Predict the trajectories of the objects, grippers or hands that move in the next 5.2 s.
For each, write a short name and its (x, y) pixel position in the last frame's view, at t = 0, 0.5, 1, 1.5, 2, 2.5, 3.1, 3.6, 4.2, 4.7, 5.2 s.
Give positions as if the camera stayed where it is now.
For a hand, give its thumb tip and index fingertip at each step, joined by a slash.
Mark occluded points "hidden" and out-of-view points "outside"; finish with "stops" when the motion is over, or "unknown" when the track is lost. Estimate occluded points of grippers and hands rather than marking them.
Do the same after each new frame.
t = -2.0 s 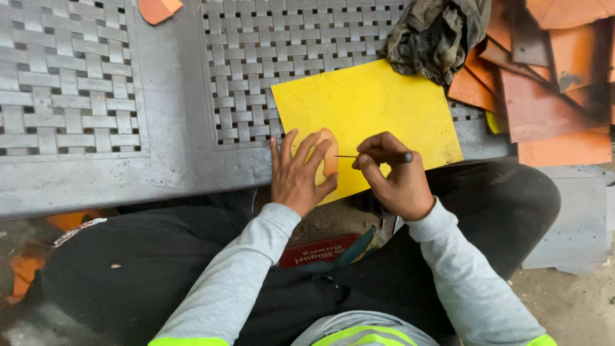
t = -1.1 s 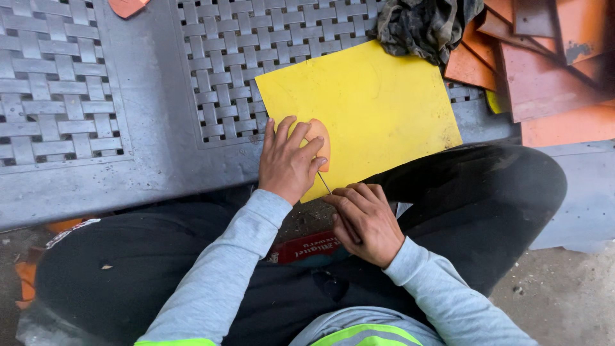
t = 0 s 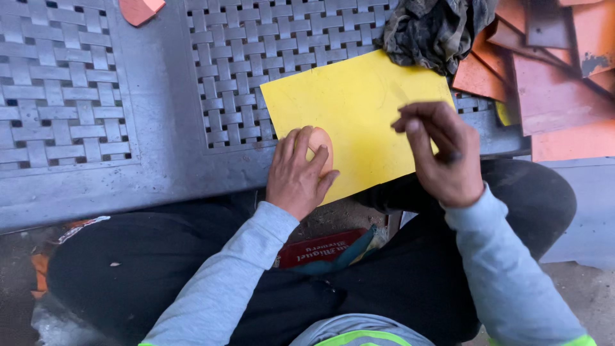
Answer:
yellow rectangular sheet: (361, 123) (356, 124) (332, 130) (334, 129) (334, 129) (334, 129) (344, 129) stops
curved orange template piece: (324, 151) (323, 151) (287, 154) (276, 151) (245, 129) (319, 143) (331, 147) (327, 152) (322, 151) stops
awl with brown wooden handle: (428, 130) (448, 107) (451, 104) (463, 98) (469, 96) (349, 141) (349, 141) (346, 146) (344, 142) stops
left hand: (334, 175)/(323, 152) (331, 175)/(321, 151) (286, 175)/(264, 140) (274, 171)/(259, 125) (237, 138)/(231, 127) (285, 132)/(288, 103) (273, 150)/(271, 127) (289, 153)/(305, 134) (285, 153)/(304, 135) (275, 143)/(291, 121) (280, 152)/(300, 141)
right hand: (411, 125)/(407, 114) (430, 117)/(441, 103) (433, 110)/(438, 100) (443, 102)/(451, 92) (455, 92)/(452, 90) (342, 165)/(335, 149) (340, 177)/(331, 149) (340, 182)/(326, 150) (328, 180)/(322, 149) stops

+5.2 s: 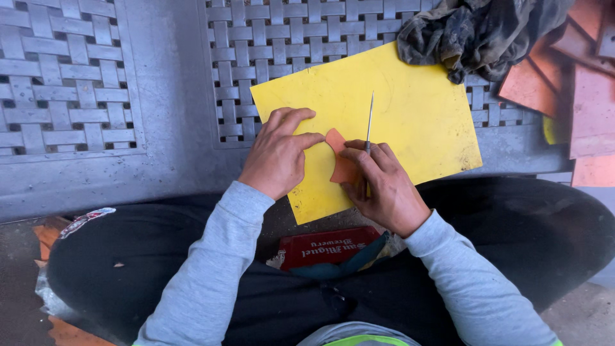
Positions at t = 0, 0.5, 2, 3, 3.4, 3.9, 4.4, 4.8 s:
awl with brown wooden handle: (368, 144) (368, 143) (365, 144) (397, 140) (382, 145) (383, 152) (383, 207) (376, 226)
left hand: (297, 151)/(320, 140) (295, 147)/(318, 134) (316, 157)/(325, 136) (338, 185)/(340, 156) (340, 184)/(342, 155) (343, 185)/(343, 148) (346, 180)/(345, 148) (342, 177)/(343, 155)
right hand: (347, 187)/(342, 151) (348, 187)/(343, 150) (349, 188)/(342, 150) (386, 138)/(380, 131) (375, 144)/(368, 138) (377, 145)/(371, 150) (377, 201)/(374, 202) (370, 222)/(363, 217)

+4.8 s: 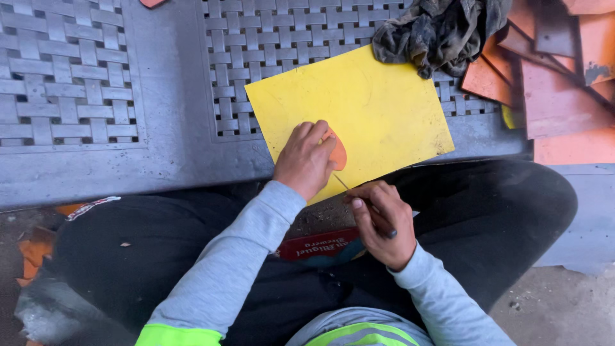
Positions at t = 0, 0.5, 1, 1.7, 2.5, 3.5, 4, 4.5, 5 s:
awl with brown wooden handle: (363, 204) (356, 199) (384, 204) (334, 88) (318, 84) (354, 148) (342, 159) (322, 163) (350, 144)
left hand: (330, 167)/(330, 147) (327, 161)/(330, 147) (323, 159)/(328, 152) (345, 167)/(334, 145) (347, 167)/(336, 147) (337, 165)/(316, 111) (337, 163)/(315, 112) (325, 158)/(316, 112) (337, 165)/(317, 113)
right hand: (358, 200)/(351, 196) (346, 198)/(341, 189) (370, 192)/(367, 187) (316, 94)/(322, 92) (306, 90)/(321, 88) (348, 152)/(346, 141) (333, 161)/(335, 152) (314, 167)/(320, 160) (337, 144)/(346, 146)

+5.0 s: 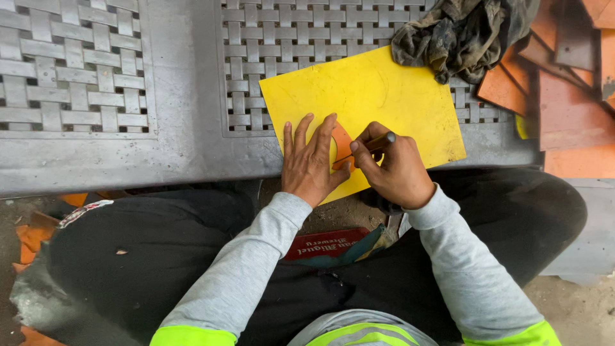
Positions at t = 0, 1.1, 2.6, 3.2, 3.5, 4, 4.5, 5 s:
yellow rectangular sheet: (362, 121) (357, 121) (340, 124) (332, 125) stops
awl with brown wooden handle: (366, 148) (455, 112) (386, 127) (364, 132) (361, 133) stops
left hand: (346, 168)/(332, 114) (348, 164)/(345, 142) (290, 114)/(303, 98) (295, 132)/(309, 119) (295, 131)/(308, 121) (295, 137)/(310, 131) stops
right hand: (353, 147)/(361, 150) (447, 113)/(445, 106) (376, 164)/(371, 142) (347, 179)/(353, 140) (349, 180)/(351, 146) (345, 178)/(346, 146) stops

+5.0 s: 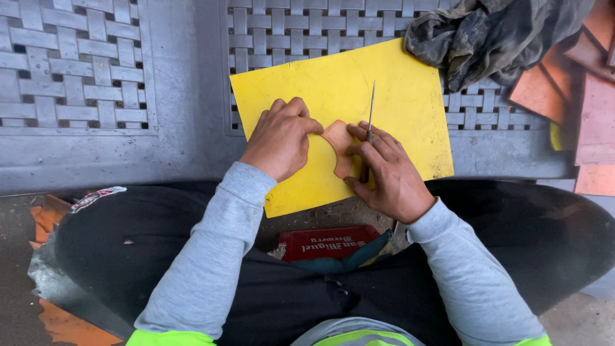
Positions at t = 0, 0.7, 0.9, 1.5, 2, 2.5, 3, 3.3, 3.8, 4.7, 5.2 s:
awl with brown wooden handle: (369, 134) (362, 142) (362, 143) (363, 142) (363, 142) (362, 141) (361, 141) (359, 141) (415, 134) (371, 154) (371, 153)
left hand: (301, 139)/(317, 134) (300, 133)/(314, 125) (292, 127)/(305, 121) (296, 143)/(319, 135) (295, 145)/(320, 136) (295, 142)/(316, 131) (307, 140)/(317, 130) (339, 176)/(338, 144) (335, 172)/(337, 148) (339, 177)/(341, 144) (339, 177)/(341, 143)
right hand: (348, 184)/(353, 149) (347, 182)/(349, 154) (348, 183)/(349, 154) (348, 184)/(349, 154) (346, 184)/(348, 154) (347, 184)/(347, 155) (347, 183)/(350, 154) (348, 184)/(346, 151) (407, 128)/(405, 119) (348, 182)/(363, 157) (348, 181)/(362, 156)

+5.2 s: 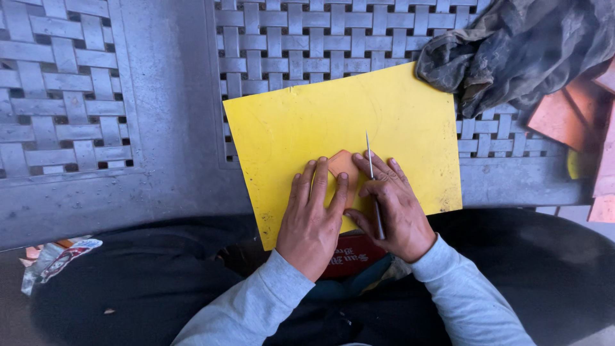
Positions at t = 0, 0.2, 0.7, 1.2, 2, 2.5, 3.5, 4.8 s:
awl with brown wooden handle: (374, 186) (374, 184) (373, 180) (408, 150) (397, 145) (399, 147) (380, 248) (358, 122)
left hand: (339, 210)/(342, 175) (334, 206)/(342, 175) (342, 207)/(342, 174) (338, 201)/(339, 174) (339, 200)/(339, 173) (338, 197)/(340, 175) (347, 200)/(344, 170) (356, 199)/(345, 172)
right hand: (349, 214)/(364, 191) (349, 212)/(365, 189) (354, 212)/(364, 184) (396, 144)/(395, 144) (386, 139)/(384, 144) (386, 141)/(386, 147) (370, 242)/(373, 249) (345, 117)/(352, 128)

